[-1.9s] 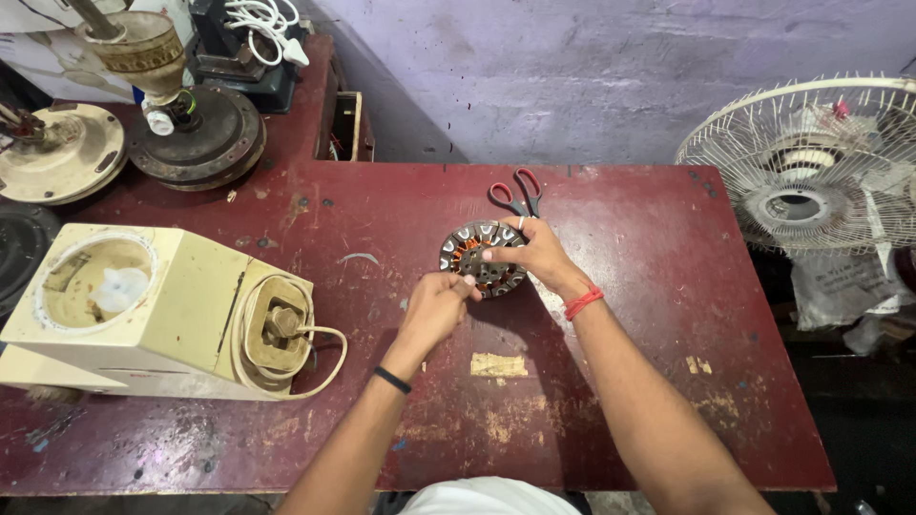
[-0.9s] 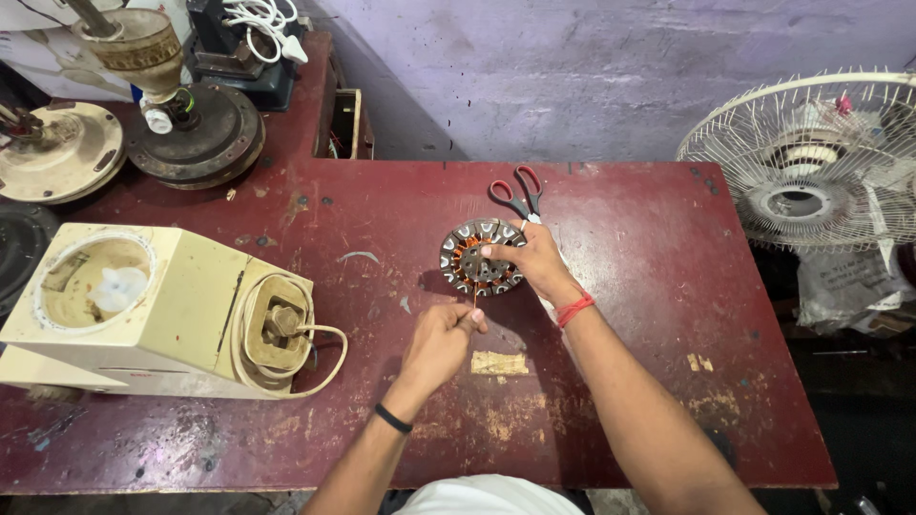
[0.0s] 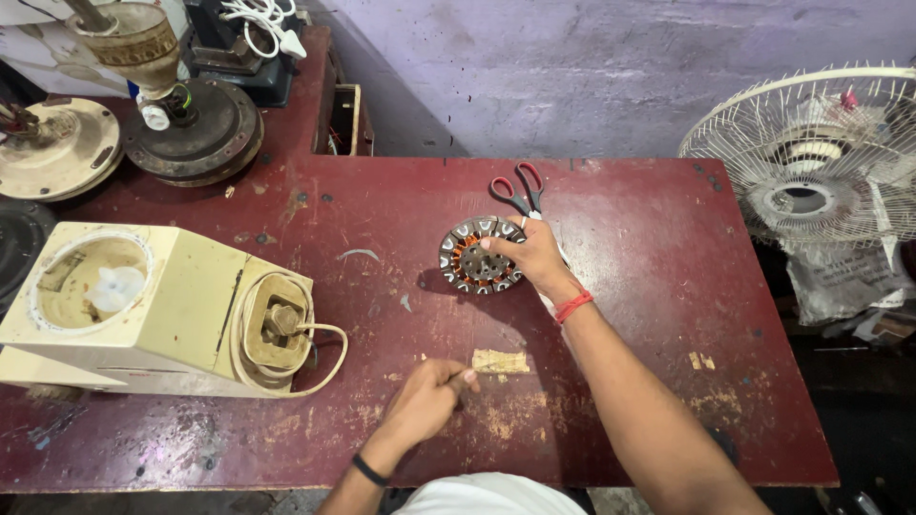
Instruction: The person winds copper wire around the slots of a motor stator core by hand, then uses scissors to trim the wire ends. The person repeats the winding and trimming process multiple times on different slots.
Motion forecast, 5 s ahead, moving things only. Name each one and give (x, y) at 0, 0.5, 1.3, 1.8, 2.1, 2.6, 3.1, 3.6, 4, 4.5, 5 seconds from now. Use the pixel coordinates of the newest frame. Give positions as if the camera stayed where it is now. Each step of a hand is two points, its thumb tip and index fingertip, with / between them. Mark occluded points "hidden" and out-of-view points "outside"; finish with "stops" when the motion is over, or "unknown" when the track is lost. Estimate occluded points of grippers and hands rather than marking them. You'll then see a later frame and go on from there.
thin copper wire strand: (472, 336) (462, 288) (457, 319) (457, 356) (466, 330) (468, 262) (474, 242) (479, 241) (482, 248) (480, 266) (475, 277)
left hand: (469, 374)/(472, 393) (462, 293)/(455, 293) (451, 349)/(454, 358) (441, 428)/(447, 423) (466, 376)/(467, 382) (460, 258)/(470, 290) (459, 222)/(475, 253) (469, 230)/(477, 260) (476, 236)/(480, 266) (477, 258)/(483, 290) (475, 288)/(479, 325)
right hand: (484, 243)/(485, 235) (484, 243)/(483, 238) (484, 243)/(484, 233) (490, 250)/(497, 213) (480, 260)/(472, 245) (481, 261)/(482, 247) (490, 245)/(504, 212) (486, 243)/(487, 209) (489, 244)/(485, 212) (486, 250)/(481, 232) (485, 256)/(484, 234)

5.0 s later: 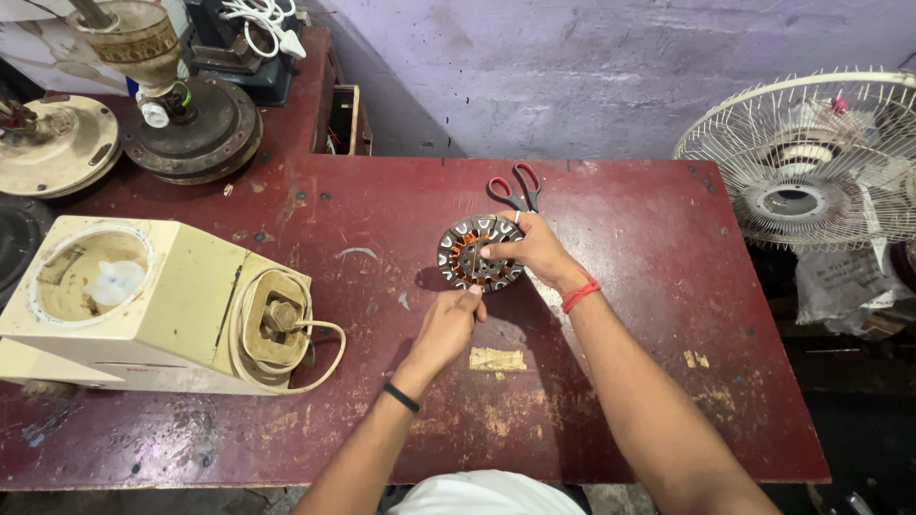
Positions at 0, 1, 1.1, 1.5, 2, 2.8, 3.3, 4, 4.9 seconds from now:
thin copper wire strand: (474, 275) (473, 286) (475, 286) (473, 285) (473, 289) (470, 258) (475, 265) (477, 324) (479, 240)
left hand: (474, 285)/(478, 322) (469, 294)/(443, 321) (470, 293)/(443, 320) (472, 295)/(452, 324) (471, 301)/(456, 333) (463, 260)/(472, 278) (470, 288)/(473, 293) (467, 388)/(470, 397) (469, 232)/(478, 246)
right hand: (485, 254)/(483, 232) (482, 249)/(484, 229) (482, 249)/(485, 231) (484, 243)/(486, 235) (484, 242)/(487, 239) (487, 240)/(487, 233) (488, 240)/(488, 232) (488, 260)/(482, 232) (491, 242)/(511, 212)

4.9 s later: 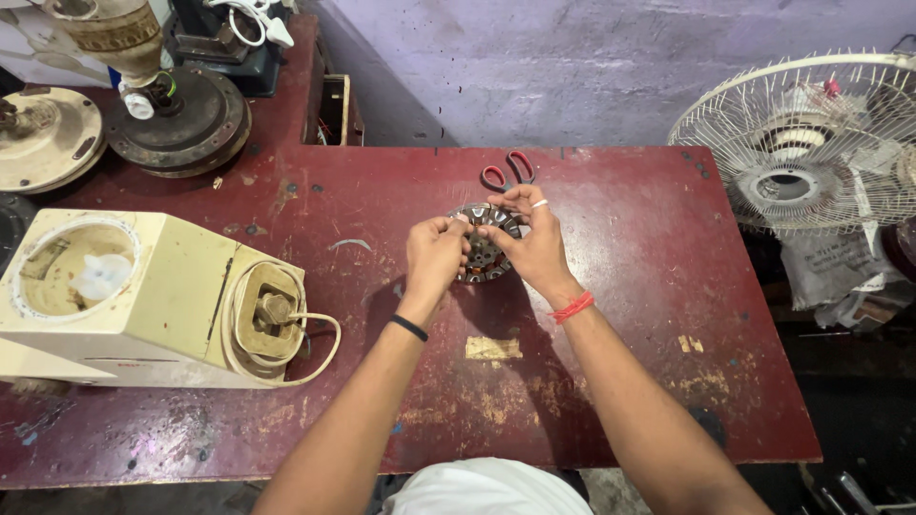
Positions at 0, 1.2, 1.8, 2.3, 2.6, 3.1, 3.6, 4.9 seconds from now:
thin copper wire strand: (471, 227) (476, 252) (469, 274) (468, 272) (469, 265) (472, 260) (471, 270) (467, 288)
left hand: (461, 220)/(471, 233) (476, 254)/(481, 269) (470, 280)/(478, 290) (463, 295)/(471, 276) (468, 275)/(472, 271) (476, 272)/(486, 291) (470, 287)/(484, 288) (463, 320)/(476, 321)
right hand: (483, 228)/(503, 198) (482, 227)/(474, 205) (477, 238)/(476, 206) (478, 234)/(476, 209) (479, 231)/(479, 212) (480, 231)/(479, 219) stops

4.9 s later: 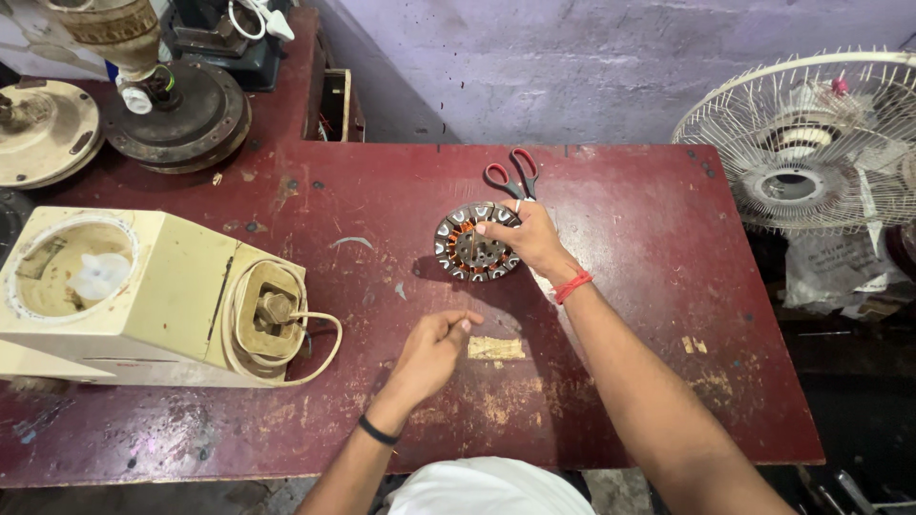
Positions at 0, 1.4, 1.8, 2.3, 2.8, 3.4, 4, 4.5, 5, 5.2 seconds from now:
thin copper wire strand: (471, 290) (471, 285) (469, 303) (455, 272) (475, 237) (474, 235) (471, 273) (469, 284) stops
left hand: (467, 323)/(479, 323) (462, 325)/(468, 328) (458, 392)/(462, 395) (443, 279)/(449, 286) (467, 231)/(476, 246) (472, 235)/(479, 249) (469, 277)/(477, 290) (459, 304)/(469, 304) (464, 313)/(477, 305) (462, 317)/(477, 310)
right hand: (481, 229)/(482, 225) (482, 228)/(484, 222) (487, 239)/(488, 204) (482, 245)/(481, 235) (483, 235)/(506, 188) (484, 235)/(485, 196) (483, 239)/(482, 220) stops

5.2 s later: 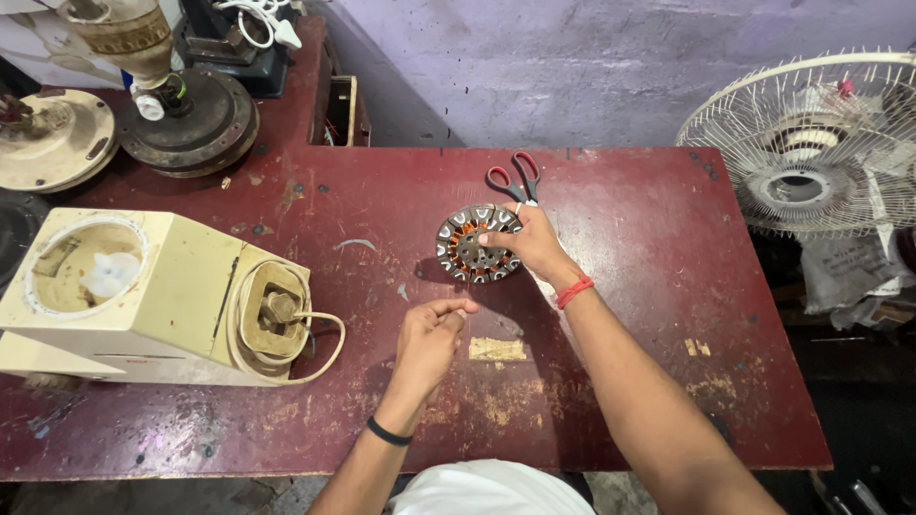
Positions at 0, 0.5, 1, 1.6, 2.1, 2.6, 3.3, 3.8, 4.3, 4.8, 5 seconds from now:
thin copper wire strand: (469, 288) (470, 291) (469, 302) (459, 306) (459, 271) (469, 256) (461, 298) (454, 235) (473, 229) (475, 234) (475, 239)
left hand: (460, 317)/(475, 310) (467, 321)/(478, 316) (461, 343)/(473, 341) (449, 354)/(462, 351) (463, 252)/(462, 258) (467, 254)/(474, 257) (446, 330)/(458, 336) (445, 230)/(458, 243) (461, 220)/(471, 236) (468, 233)/(476, 248) (469, 239)/(478, 253)
right hand: (481, 240)/(482, 219) (480, 233)/(484, 223) (483, 231)/(487, 221) (479, 229)/(486, 220) (479, 235)/(485, 199) (479, 233)/(492, 197) (479, 240)/(473, 218) (481, 237)/(478, 227) (482, 228)/(491, 199) (484, 233)/(478, 213) (484, 232)/(480, 216)

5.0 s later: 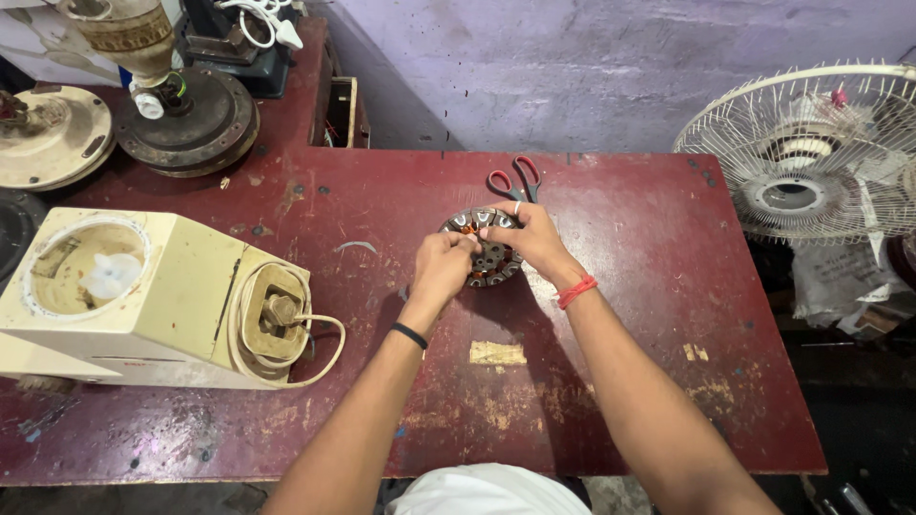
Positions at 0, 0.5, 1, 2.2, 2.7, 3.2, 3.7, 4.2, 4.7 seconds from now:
thin copper wire strand: (475, 240) (471, 268) (470, 274) (468, 277) (462, 307) (452, 310) (466, 244) (458, 279) (454, 320)
left hand: (469, 241)/(478, 254) (466, 268)/(476, 279) (460, 285)/(476, 288) (463, 301)/(478, 299) (453, 346)/(466, 342) (443, 339)/(443, 332) (469, 241)/(464, 241) (450, 287)/(453, 292) (441, 366)/(444, 372)

